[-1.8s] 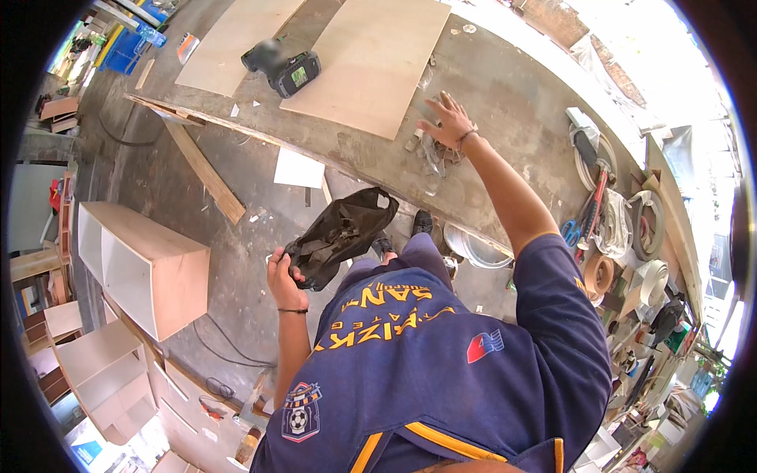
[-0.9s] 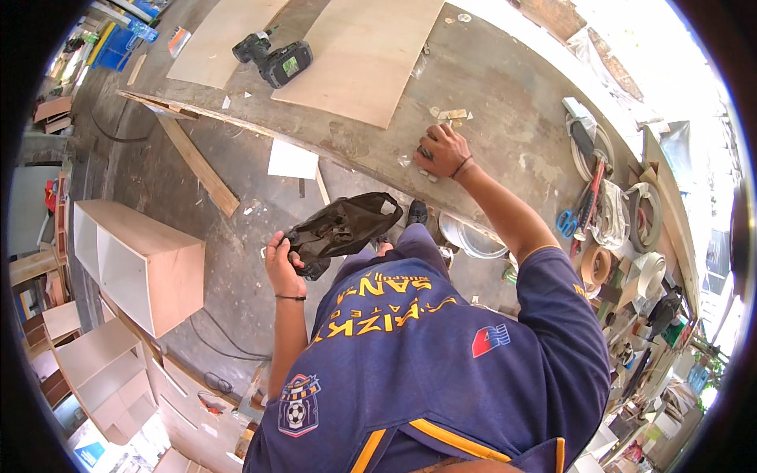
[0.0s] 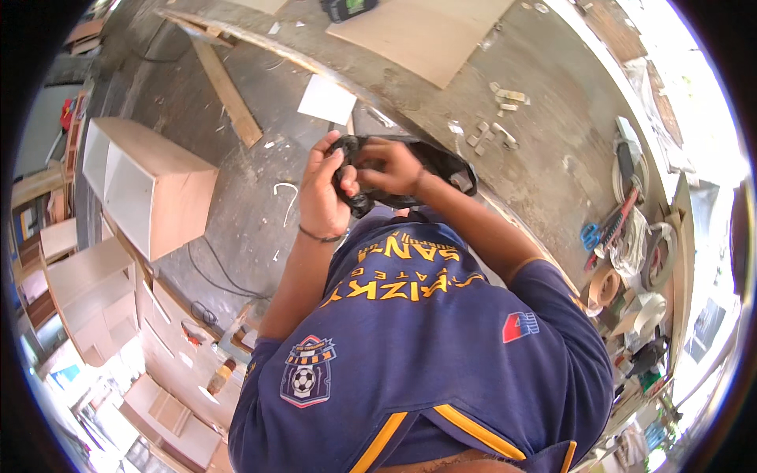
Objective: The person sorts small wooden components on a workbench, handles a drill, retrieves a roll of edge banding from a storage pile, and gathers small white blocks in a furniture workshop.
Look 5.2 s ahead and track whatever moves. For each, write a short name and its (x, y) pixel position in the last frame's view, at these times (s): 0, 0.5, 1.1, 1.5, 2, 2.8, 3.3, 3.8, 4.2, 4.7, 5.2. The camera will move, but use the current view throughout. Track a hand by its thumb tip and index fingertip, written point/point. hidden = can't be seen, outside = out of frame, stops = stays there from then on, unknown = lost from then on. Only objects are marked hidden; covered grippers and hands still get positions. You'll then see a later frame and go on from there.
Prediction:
black plastic bag: (420, 168) (393, 168) (394, 172) (396, 173) (402, 171) (415, 169) (401, 175) (403, 182) (387, 171) (361, 209) (311, 189)
black cordless drill: (345, 7) (345, 7) (345, 7) (345, 7) (345, 7) (345, 7) (345, 7) (345, 7) (345, 7) outside (404, 5)
bunch of small components: (483, 136) (483, 136) (476, 134) (474, 141) (465, 150) hidden hidden hidden hidden hidden hidden
left hand: (337, 154)/(338, 136) (330, 165)/(330, 148) (332, 163)/(332, 150) (335, 164)/(335, 151) (364, 160)/(363, 150) (365, 155)/(367, 144) (341, 183)/(341, 172) (339, 193)/(336, 182) (323, 194)/(319, 181) (314, 258)/(313, 248) (256, 199)/(262, 201)
right hand: (364, 176)/(360, 164) (484, 122)/(502, 100) (467, 134)/(473, 124) (469, 133)/(479, 126) (456, 145)/(468, 123) (471, 122)/(469, 116) (481, 36)/(490, 30) (500, 38)/(498, 35) (372, 61)/(368, 52) (315, 8)/outside (403, 30)/(415, 5)

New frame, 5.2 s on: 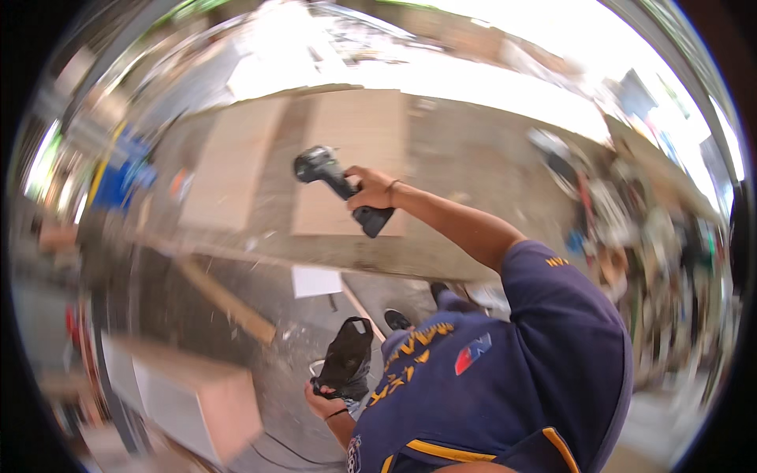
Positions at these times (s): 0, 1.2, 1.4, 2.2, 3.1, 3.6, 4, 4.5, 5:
black plastic bag: (347, 358) (381, 334) (380, 355) (390, 371) (322, 406) (305, 396) (231, 371) (183, 334) (185, 335)
black cordless drill: (343, 189) (562, 220) stops
long plywood panel: (352, 154) (352, 154) (354, 162) (362, 206) (351, 175) stops
plywood panel: (234, 163) (234, 163) (234, 163) (234, 163) (234, 163) (223, 173) (235, 167) (226, 175) (262, 190)
left hand: (305, 384)/(311, 383) (328, 349)/(331, 350) (338, 385)/(339, 382) (364, 416)/(363, 412) (327, 438)/(327, 434) (295, 437)/(299, 434) (228, 404)/(230, 401) (173, 358)/(175, 357) (166, 353)/(170, 352)
right hand: (352, 205)/(347, 176) (419, 194)/(418, 196) (387, 192)/(397, 196) (406, 231)/(402, 231) (347, 235)/(346, 217) (246, 194)/(271, 176) (275, 170)/(284, 172) (275, 180)/(275, 187) (303, 200)/(320, 191)

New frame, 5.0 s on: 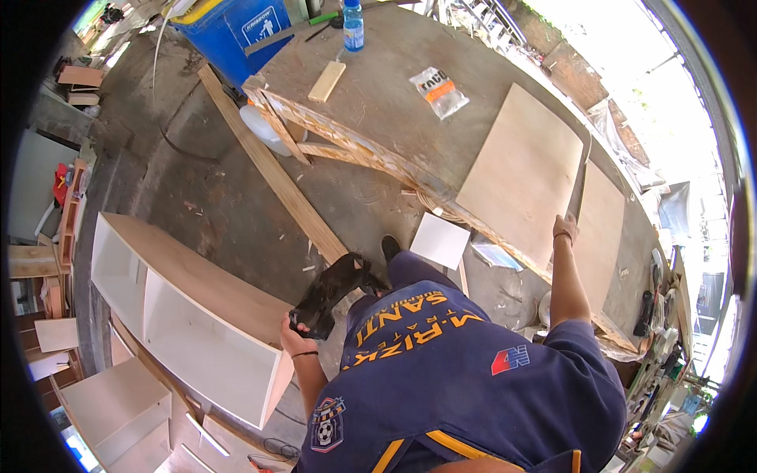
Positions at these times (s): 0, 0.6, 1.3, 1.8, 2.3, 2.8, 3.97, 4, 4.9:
black plastic bag: (334, 293) (305, 258) (324, 225) (313, 217) (332, 192) (338, 182) (347, 177) (347, 178) (305, 155)
plywood panel: (523, 175) (519, 144) stops
clear packet with orange label: (439, 92) (431, 97) (454, 76) (447, 81) (447, 81) (447, 81) (422, 87) (418, 87) (314, 147)
left hand: (284, 314)/(289, 312) (266, 295)/(273, 296) (269, 244)/(275, 246) (266, 239)/(271, 241) (282, 214)/(285, 211) (288, 199)/(291, 196) (295, 178)/(298, 176) (295, 178)/(298, 176) (262, 152)/(269, 147)
right hand: (554, 213)/(565, 212) (455, 109)/(453, 105) (469, 100)/(467, 94) (452, 134)/(446, 133) (452, 124)/(453, 122) (455, 119)/(453, 119) (437, 101)/(437, 97) (433, 101)/(432, 97) (349, 138)/(338, 133)

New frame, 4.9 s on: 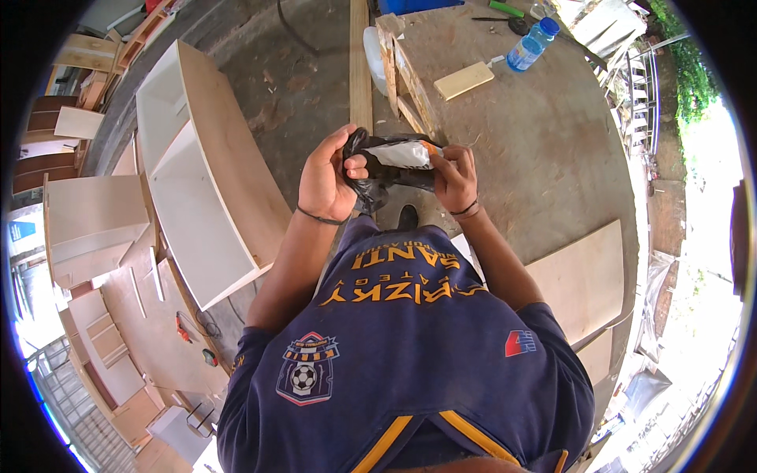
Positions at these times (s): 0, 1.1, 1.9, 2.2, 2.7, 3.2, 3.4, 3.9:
black plastic bag: (384, 168) (361, 180) (325, 255) (333, 318) (361, 440) outside outside (578, 457)
clear packet with orange label: (402, 154) (554, 93) hidden hidden hidden hidden hidden hidden
left hand: (343, 136)/(355, 130) (305, 192)/(311, 188) (303, 271)/(306, 263) (299, 367)/(302, 355) (346, 440)/(341, 433) outside outside outside/(596, 464)
right hand: (441, 166)/(435, 157) (561, 100)/(564, 94) (434, 140)/(436, 126) (338, 267)/(329, 254) (343, 449)/(338, 449) outside outside (359, 435)/(354, 432)

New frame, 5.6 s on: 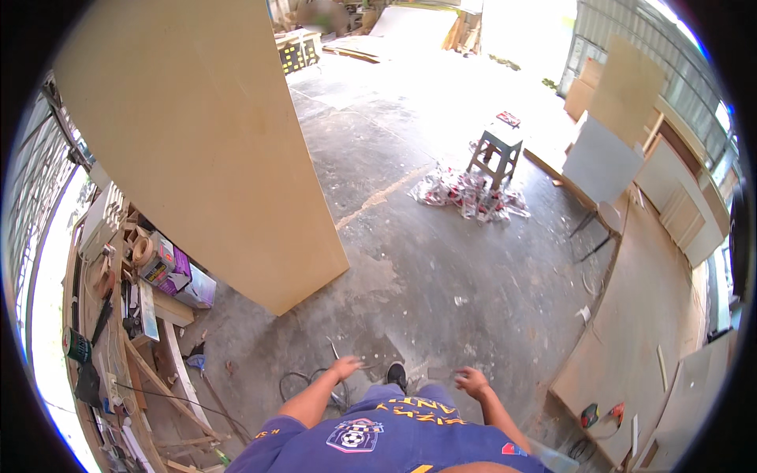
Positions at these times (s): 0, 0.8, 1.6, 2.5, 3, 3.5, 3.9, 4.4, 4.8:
left hand: (357, 369)/(356, 365) (486, 78)/(501, 79) (419, 24)/(427, 22) (377, 15)/(382, 13) (352, 22)/(355, 21) (325, 43)/(323, 44) (324, 44)/(323, 46) (310, 50)/(310, 51) (300, 48)/(295, 50)
right hand: (455, 382)/(454, 375) (468, 187)/(467, 186) (438, 137)/(437, 139) (397, 99)/(398, 102) (366, 54)/(367, 56) (370, 69)/(371, 71) (361, 62)/(362, 63) (343, 54)/(343, 55) (341, 52)/(341, 53)

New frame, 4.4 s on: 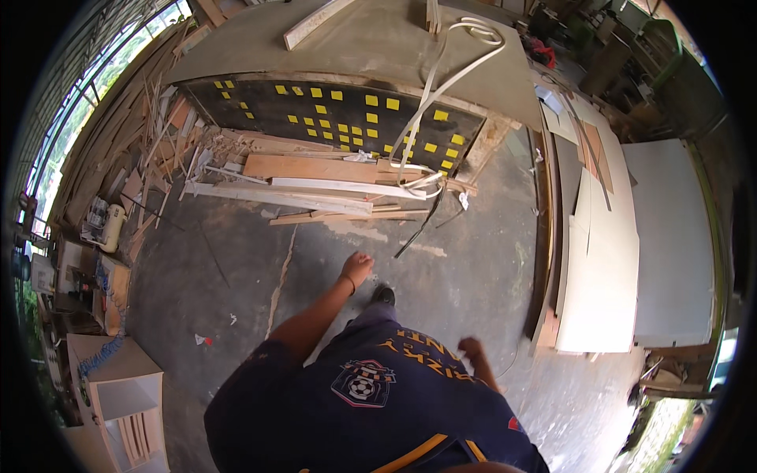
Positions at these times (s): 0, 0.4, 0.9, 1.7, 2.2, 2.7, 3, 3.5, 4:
white edge banding strip: (426, 104) (409, 109) (427, 113) (372, 226) outside outside outside outside outside
left hand: (372, 259)/(369, 261) (397, 157)/(383, 146) (420, 132)/(410, 125) (317, 363)/(324, 374) unknown
right hand: (456, 353)/(457, 347) (479, 312)/(476, 315) (509, 208)/(506, 213) (475, 90)/(471, 89) (305, 253)/(299, 255) (213, 302)/(214, 314) (196, 465)/outside (125, 455)/(132, 465) (109, 442)/(113, 449)

